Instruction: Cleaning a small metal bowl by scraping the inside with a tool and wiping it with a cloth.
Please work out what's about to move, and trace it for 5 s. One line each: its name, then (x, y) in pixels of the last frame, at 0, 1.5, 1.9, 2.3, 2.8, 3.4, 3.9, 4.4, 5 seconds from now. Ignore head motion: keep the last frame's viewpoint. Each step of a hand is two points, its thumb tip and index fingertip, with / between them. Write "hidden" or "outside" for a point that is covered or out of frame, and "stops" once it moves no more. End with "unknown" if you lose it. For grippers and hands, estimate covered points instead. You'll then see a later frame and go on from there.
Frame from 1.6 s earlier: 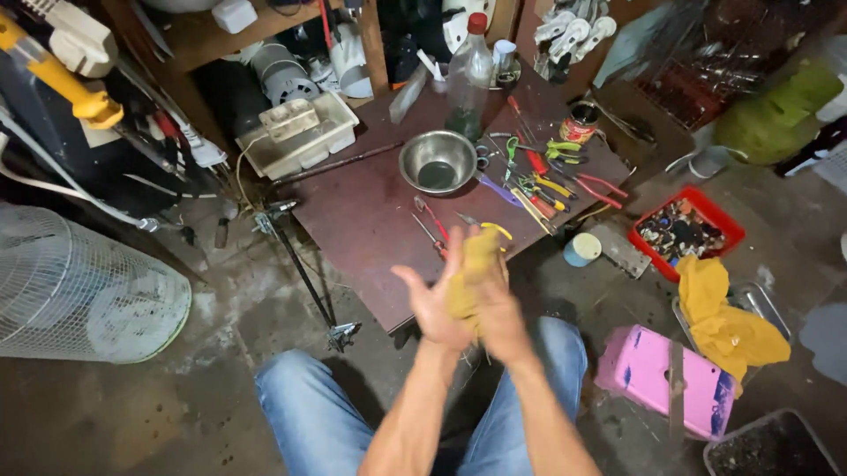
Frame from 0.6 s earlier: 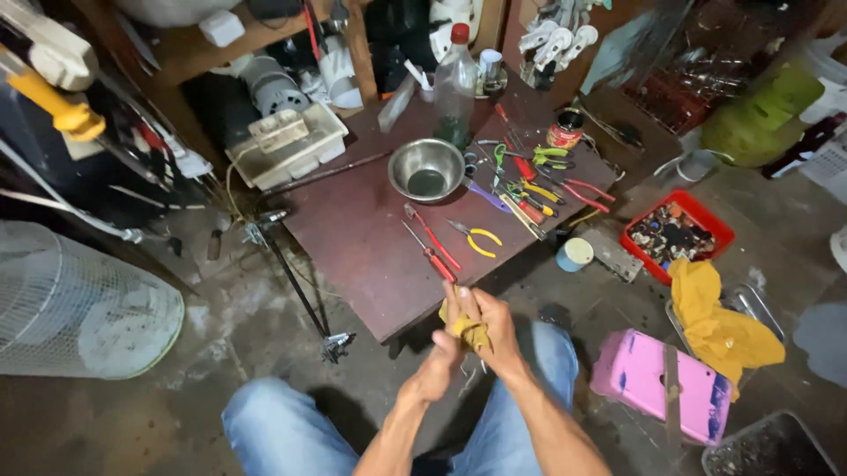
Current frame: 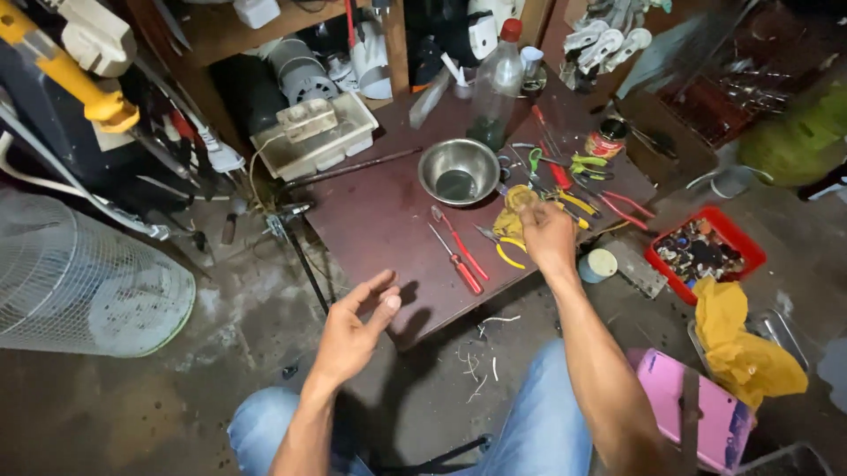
small steel bowl: (458, 173) (457, 205) (456, 213) (396, 229) (388, 230) (415, 217) (416, 219) stops
red toothbrush: (459, 242) (459, 242) (459, 242) (459, 242) (443, 230) (422, 197) (421, 230) (438, 222) (428, 224)
left hand: (398, 301)/(392, 270) (367, 255)/(354, 240) (365, 258)/(355, 247) (378, 262)/(380, 267) (364, 257)/(359, 257) (375, 209)/(381, 198) (374, 212)/(381, 203) (383, 215)/(388, 209) (387, 216)/(392, 209)
right hand: (520, 207)/(526, 206) (493, 225)/(496, 230) (495, 232)/(496, 237) (424, 253)/(424, 257) (463, 257)/(468, 255) (451, 223)/(441, 213) (458, 251)/(448, 246) (466, 242)/(458, 244) (460, 234)/(448, 232)

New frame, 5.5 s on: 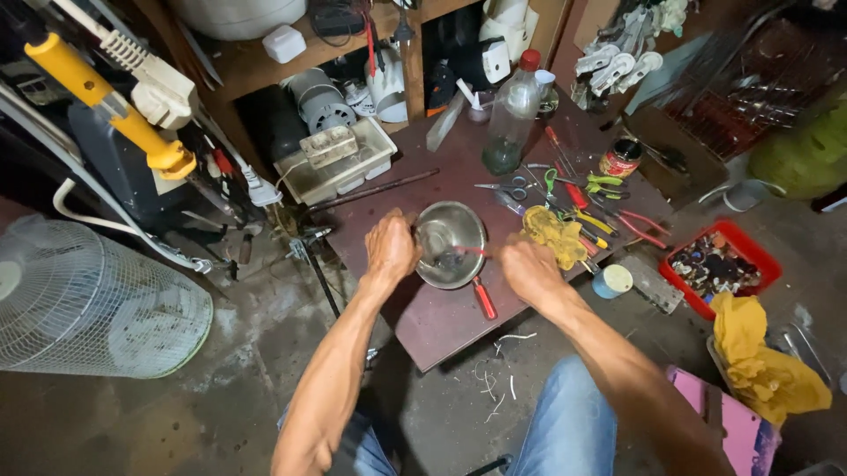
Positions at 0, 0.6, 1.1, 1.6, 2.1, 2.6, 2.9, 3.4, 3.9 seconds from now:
red toothbrush: (479, 251) (480, 264) (478, 258) (506, 251) (499, 256) (493, 250) (485, 259) (473, 237) (493, 249)
left hand: (411, 248)/(415, 231) (413, 243)/(418, 234) (414, 246)/(420, 235) (406, 237)/(409, 228) (403, 247)/(401, 237) (406, 262)/(404, 254) (404, 264)/(402, 252) (404, 266)/(400, 255) (402, 272)/(399, 261)
right hand: (503, 257)/(497, 261) (501, 292)/(502, 295) (503, 283)/(503, 285) (532, 283)/(534, 277) (519, 294)/(522, 295) (498, 272)/(491, 263) (499, 295)/(508, 297) (492, 259)/(480, 252) (514, 278)/(509, 282)

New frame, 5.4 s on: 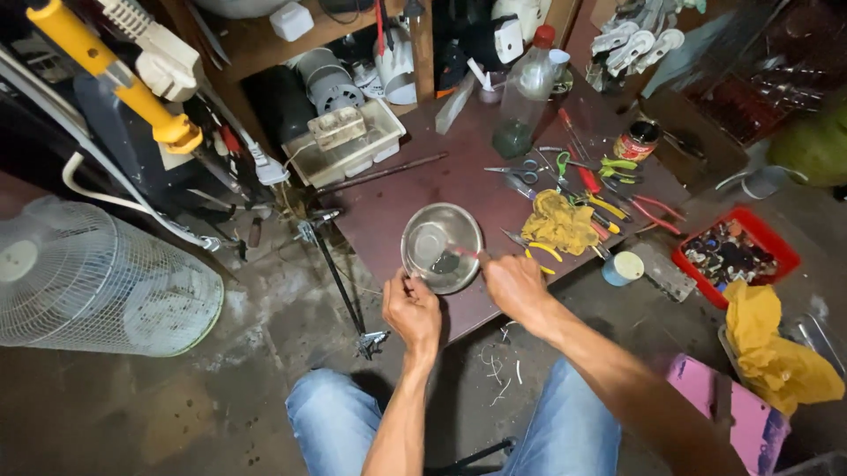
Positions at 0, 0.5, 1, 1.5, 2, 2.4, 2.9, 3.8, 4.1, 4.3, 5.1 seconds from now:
red toothbrush: (472, 255) (471, 263) (479, 263) (474, 237) (480, 253) (486, 233) (497, 246) (450, 230) (450, 254) (434, 240) (460, 247)
left hand: (413, 281)/(408, 273) (421, 284)/(404, 286) (435, 207)/(435, 207) (430, 191)/(430, 199) (424, 209)/(422, 214) (403, 212)/(406, 223) (400, 224)/(399, 228) (394, 249)/(387, 248) (387, 246)/(386, 249) (393, 244)/(389, 251) (389, 250)/(387, 242)
right hand: (486, 278)/(489, 281) (497, 288)/(493, 284) (498, 276)/(489, 266) (500, 255)/(497, 260) (505, 276)/(508, 287) (507, 270)/(513, 276) (527, 269)/(521, 275) (472, 257)/(461, 256) (469, 269)/(467, 271) (461, 256)/(451, 258) (485, 258)/(486, 271)

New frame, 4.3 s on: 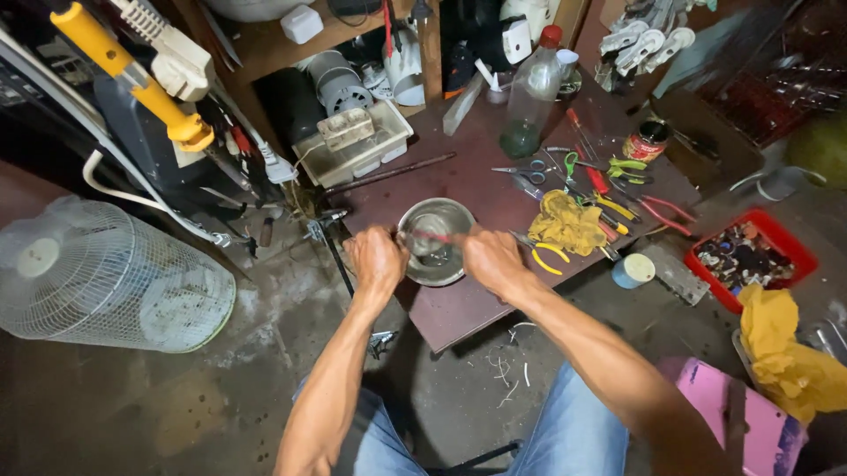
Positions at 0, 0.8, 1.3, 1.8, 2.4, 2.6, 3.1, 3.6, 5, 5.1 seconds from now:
red toothbrush: (441, 238) (467, 246) (474, 250) (462, 238) (479, 218) (476, 258) (483, 260) (476, 249) (464, 256) (456, 261)
left hand: (400, 242)/(397, 248) (396, 248)/(394, 240) (401, 253)/(396, 254) (400, 249)/(401, 246) (399, 242)/(397, 227) (406, 243)/(402, 228) (397, 243)/(395, 233) (403, 244)/(398, 250) (407, 245)/(405, 256) (406, 246)/(405, 256)
right hand: (467, 255)/(458, 257) (492, 257)/(493, 270) (495, 275)/(490, 275) (486, 267)/(485, 274) (499, 248)/(497, 258) (498, 285)/(502, 295) (500, 286)/(493, 301) (496, 272)/(495, 276) (482, 283)/(482, 278) (473, 280)/(468, 277)

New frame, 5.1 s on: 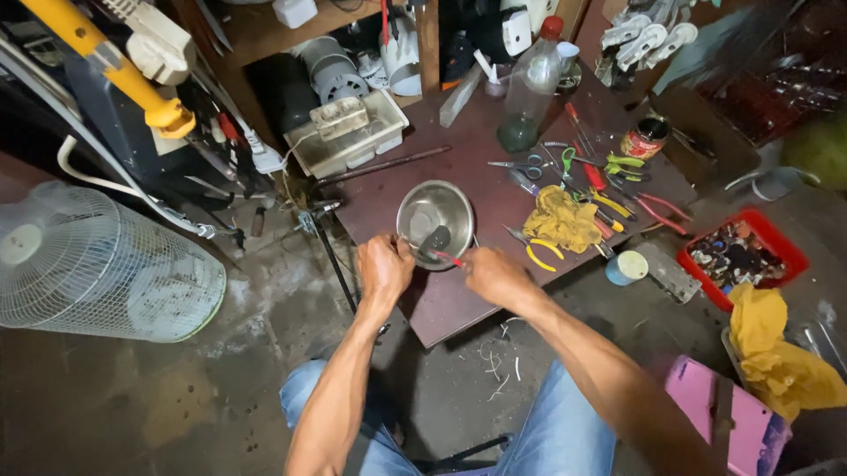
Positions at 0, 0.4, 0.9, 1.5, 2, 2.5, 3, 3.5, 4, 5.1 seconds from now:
small steel bowl: (435, 225) (436, 227) (436, 224) (438, 221) (433, 218) (437, 221) (444, 229) (554, 319) (572, 333) hidden
red toothbrush: (451, 259) (456, 248) (456, 246) (479, 256) (480, 248) (471, 236) (514, 252) (643, 307) (622, 335) hidden
left hand: (401, 243)/(400, 253) (402, 247)/(402, 253) (401, 246)/(400, 255) (405, 243)/(407, 253) (399, 242)/(400, 251) (402, 243)/(401, 249) (410, 262)/(407, 265) (513, 344)/(511, 350) (548, 347)/(544, 351) (502, 326)/(497, 325)
right hand: (469, 279)/(463, 275) (477, 267)/(471, 264) (472, 274)/(464, 264) (499, 284)/(487, 272) (504, 274)/(493, 258) (486, 257)/(478, 255) (536, 275)/(529, 262) (677, 339)/(664, 321) (649, 349)/(637, 339) (517, 352)/(520, 327)

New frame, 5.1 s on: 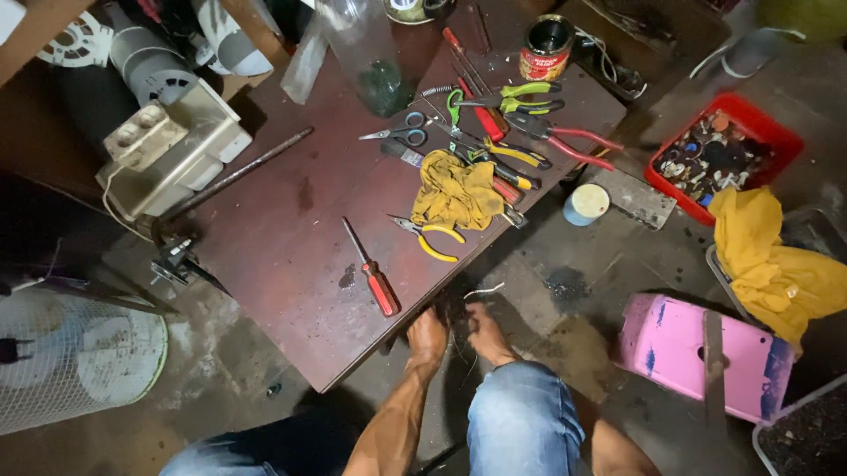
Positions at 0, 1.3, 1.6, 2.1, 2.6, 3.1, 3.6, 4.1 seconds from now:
small steel bowl: hidden hidden hidden (439, 299) (441, 312) (417, 389) (224, 374) (204, 302)
red toothbrush: hidden (469, 303) (481, 308) (498, 295) (521, 279) (553, 254) (350, 214) (370, 206)
left hand: (441, 315)/(438, 312) (439, 305)/(431, 311) (434, 309)/(420, 314) (433, 312)/(429, 328) (429, 352)/(431, 338) (401, 447)/(390, 462) (227, 435)/(232, 461) (219, 359)/(218, 371)
right hand: (471, 334)/(469, 305) (480, 317)/(482, 305) (489, 316)/(488, 312) (507, 287)/(502, 294) (528, 308)/(531, 302) (569, 281)/(566, 262) (382, 240)/(374, 217) (388, 228)/(395, 217)

